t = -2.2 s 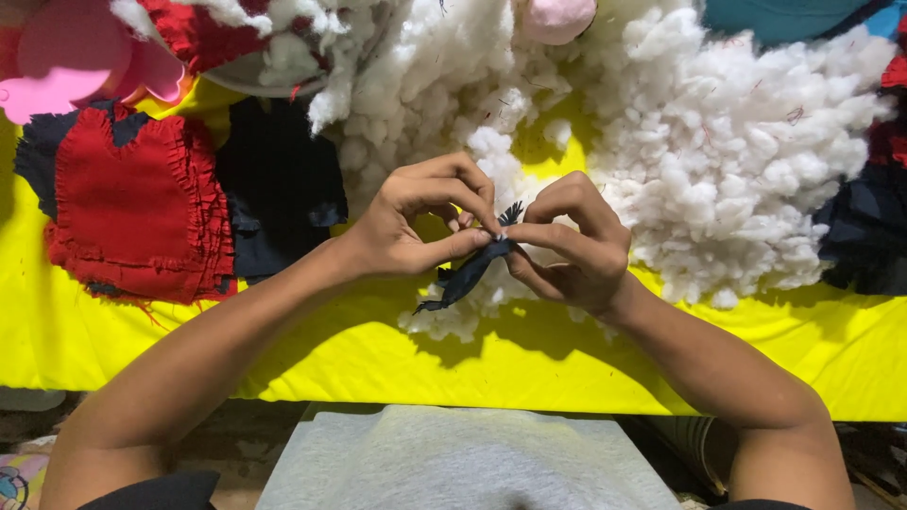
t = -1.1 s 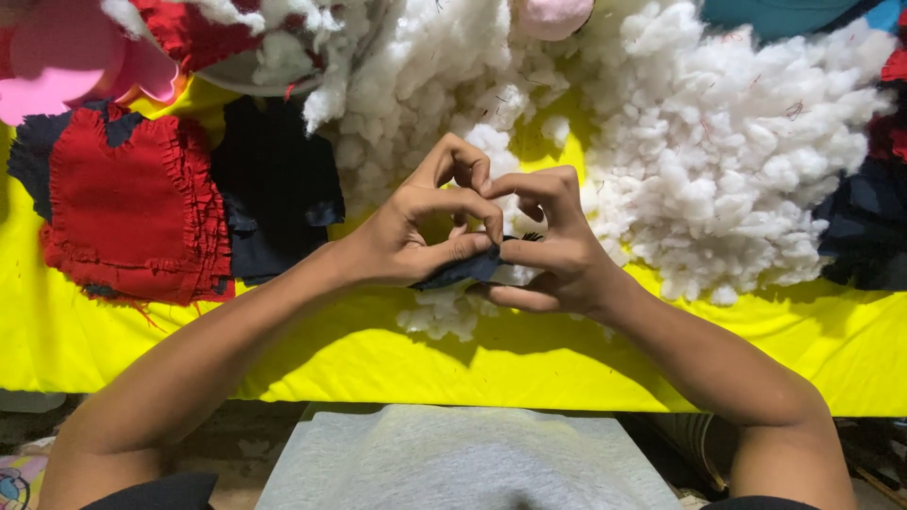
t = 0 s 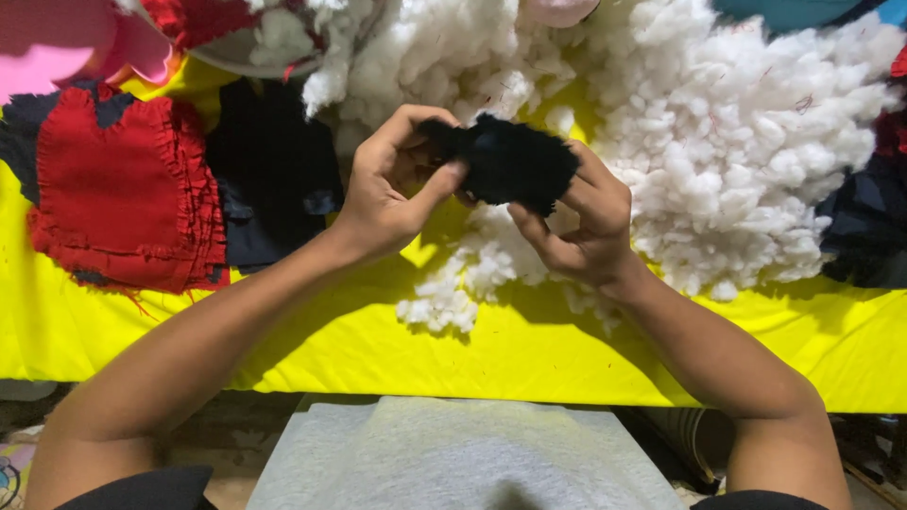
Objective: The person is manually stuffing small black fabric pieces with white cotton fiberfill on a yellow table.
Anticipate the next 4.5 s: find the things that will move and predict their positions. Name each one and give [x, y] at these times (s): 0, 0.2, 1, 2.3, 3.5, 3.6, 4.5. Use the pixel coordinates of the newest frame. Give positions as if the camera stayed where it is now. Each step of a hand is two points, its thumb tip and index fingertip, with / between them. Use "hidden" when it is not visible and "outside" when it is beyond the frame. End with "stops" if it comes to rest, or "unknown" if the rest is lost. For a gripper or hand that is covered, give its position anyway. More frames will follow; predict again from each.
small black fabric pouch: [510, 163] [509, 177] [511, 189] [511, 182] [507, 184] stops
left hand: [460, 166]/[460, 126] [475, 164]/[477, 142] [472, 162]/[491, 176] [474, 157]/[493, 180] [483, 161]/[488, 190] [488, 169]/[495, 189] [493, 183]/[489, 168]
right hand: [516, 198]/[520, 197] [510, 202]/[508, 207] [499, 220]/[504, 210] [504, 214]/[517, 211] [499, 206]/[509, 188] [497, 211]/[508, 191] [495, 216]/[516, 229]

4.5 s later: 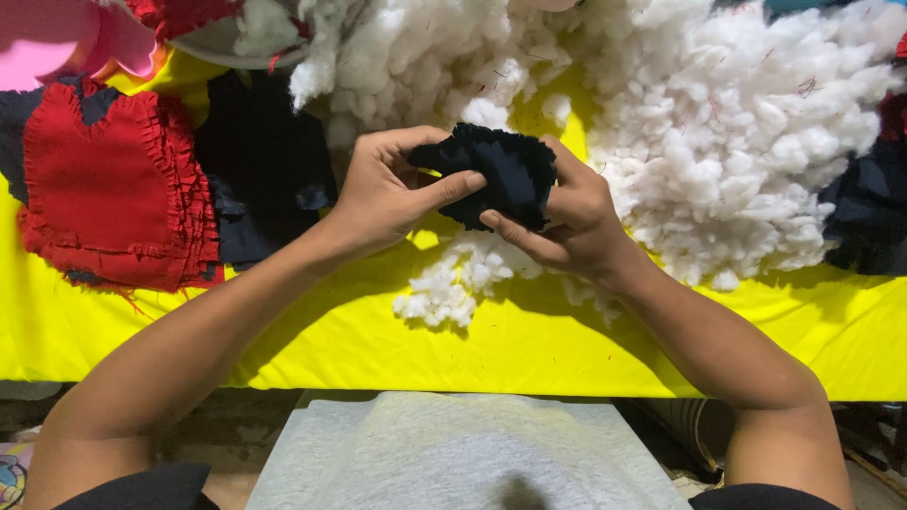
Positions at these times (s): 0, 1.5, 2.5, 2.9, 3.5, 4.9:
small black fabric pouch: [495, 174] [496, 199] [484, 175] [494, 189] [480, 194] [486, 216]
left hand: [487, 175]/[483, 160] [484, 180]/[495, 168] [465, 162]/[484, 147] [484, 176]/[494, 155] [476, 168]/[470, 161] [488, 199]/[470, 173]
right hand: [490, 209]/[511, 221] [487, 209]/[495, 222] [488, 204]/[508, 188] [488, 216]/[506, 208] [543, 120]/[547, 111] [547, 174]/[531, 151]

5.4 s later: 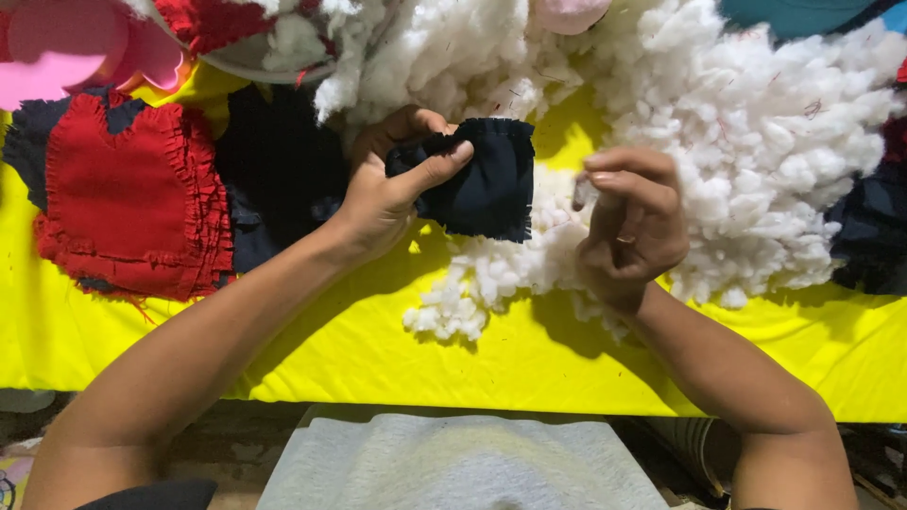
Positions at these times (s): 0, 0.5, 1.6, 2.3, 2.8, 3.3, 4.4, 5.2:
small black fabric pouch: [479, 178] [475, 181] [466, 218] [480, 262] [475, 245] [466, 256] [495, 195] [498, 210]
small white fiberfill tuft: [582, 190] [534, 195] [535, 214] [516, 212] [515, 220] [515, 228] hidden hidden
left hand: [460, 149]/[445, 139] [465, 154]/[446, 144] [446, 171]/[488, 193] [504, 215]/[515, 203] [502, 219]/[506, 212] [511, 227]/[504, 219] [490, 191]/[469, 225] [494, 209]/[483, 228]
right hand: [614, 185]/[600, 175] [525, 194]/[546, 186] [509, 208]/[522, 208] [521, 201]/[521, 204] [521, 223]/[531, 219] [518, 223]/[540, 173] [521, 210]/[577, 144] [522, 251]/[580, 130]

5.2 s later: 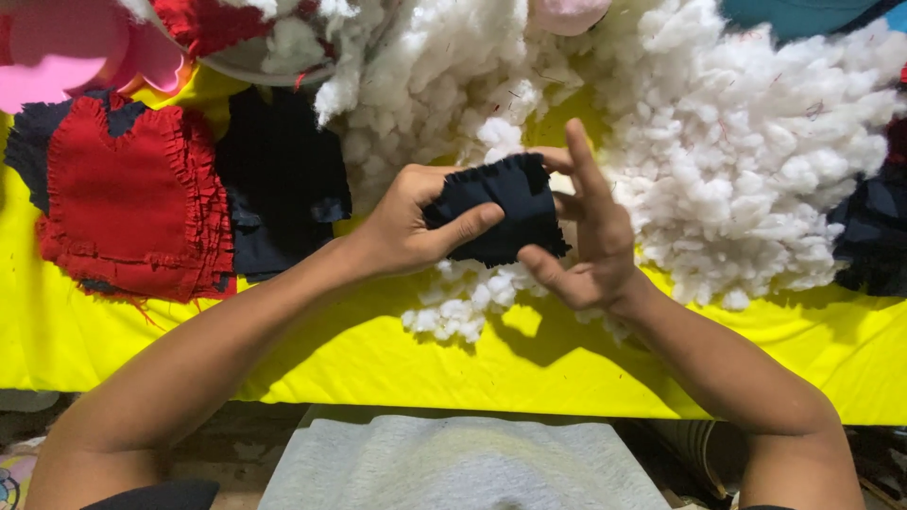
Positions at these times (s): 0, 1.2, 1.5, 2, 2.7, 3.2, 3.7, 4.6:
small black fabric pouch: [499, 210] [484, 270] [500, 286] [481, 160] [486, 173] [487, 174] [484, 189] [492, 209]
small white fiberfill tuft: hidden hidden hidden [562, 179] [555, 162] [561, 177] [584, 192] [533, 187]
left hand: [495, 209]/[484, 227] [474, 192]/[512, 224] [493, 221]/[534, 245] [421, 130]/[450, 185] [492, 196]/[489, 182] [491, 199]/[489, 185] [499, 197]/[502, 182] [493, 220]/[502, 209]
right hand: [523, 250]/[581, 129] [494, 222]/[508, 197] [489, 217]/[494, 204] [553, 186]/[578, 188] [557, 178]/[575, 169] [564, 195]/[592, 190] [617, 196]/[613, 195] [535, 196]/[546, 199]

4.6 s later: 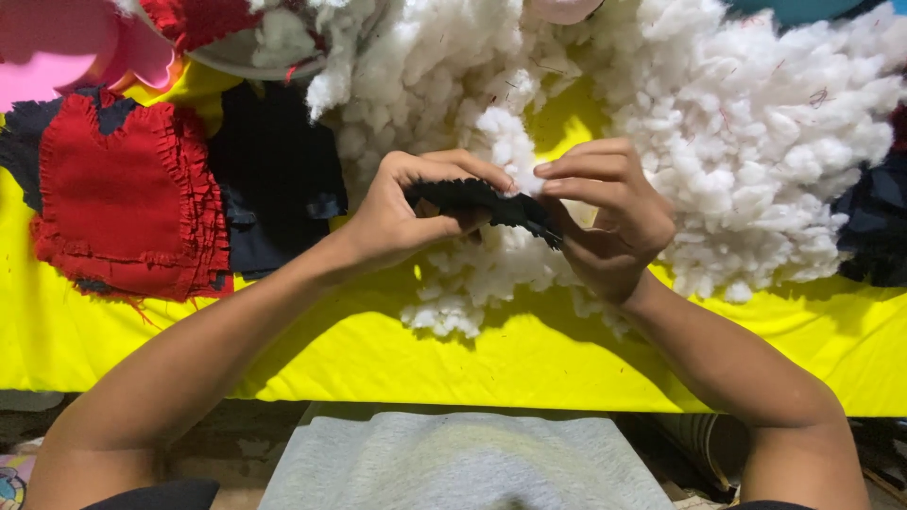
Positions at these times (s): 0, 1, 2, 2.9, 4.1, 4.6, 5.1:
small black fabric pouch: [489, 204] [493, 197] [503, 269] [481, 221] [479, 228] [467, 234] [466, 240]
small white fiberfill tuft: [530, 181] [547, 174] [519, 213] [579, 183] [538, 194] [531, 191] [524, 193]
left hand: [490, 215]/[499, 204] [498, 212]/[522, 189] [508, 222]/[511, 216] [498, 191]/[500, 150] [491, 196]/[492, 155] [505, 216]/[506, 153] [491, 203]/[497, 151]
right hand: [532, 190]/[544, 193] [534, 193]/[561, 180] [513, 210]/[529, 204] [568, 194]/[585, 169] [522, 191]/[535, 184] [515, 201]/[526, 180] [508, 203]/[522, 173]

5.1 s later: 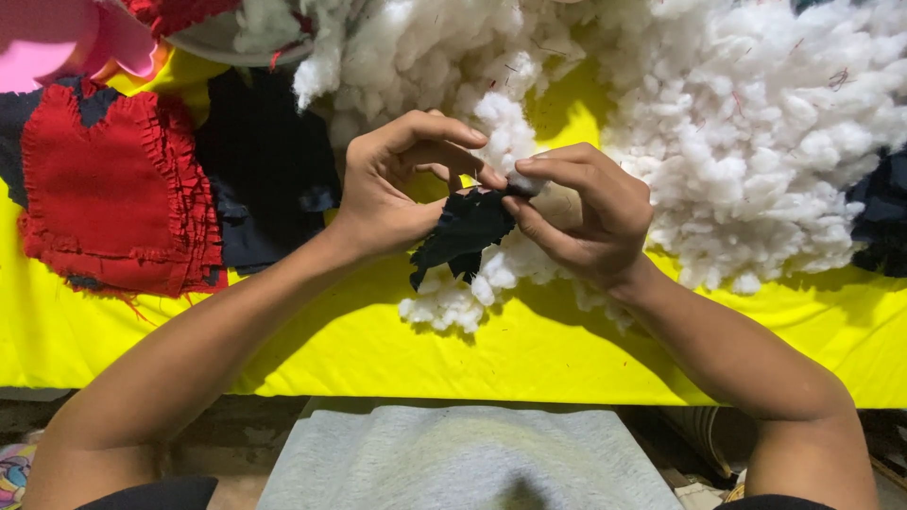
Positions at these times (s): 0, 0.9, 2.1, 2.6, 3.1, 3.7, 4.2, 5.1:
small black fabric pouch: [463, 232] [462, 245] [462, 239] [463, 248] [471, 246] [515, 194] [515, 178] [521, 184]
small white fiberfill tuft: [524, 183] [524, 207] [532, 200] [510, 208] hidden hidden hidden hidden
left hand: [490, 194]/[495, 139] [502, 205]/[489, 141] [494, 199]/[481, 155] [495, 198]/[483, 162] [509, 203]/[499, 180] [480, 174]/[495, 155] [479, 162]/[484, 145] [476, 169]/[496, 156]
right hand: [507, 194]/[522, 162] [528, 211]/[511, 196] [531, 206]/[542, 187] [515, 197]/[508, 207] [476, 250]/[479, 237] [491, 226]/[509, 213] [499, 210]/[509, 187] [497, 222]/[502, 180]

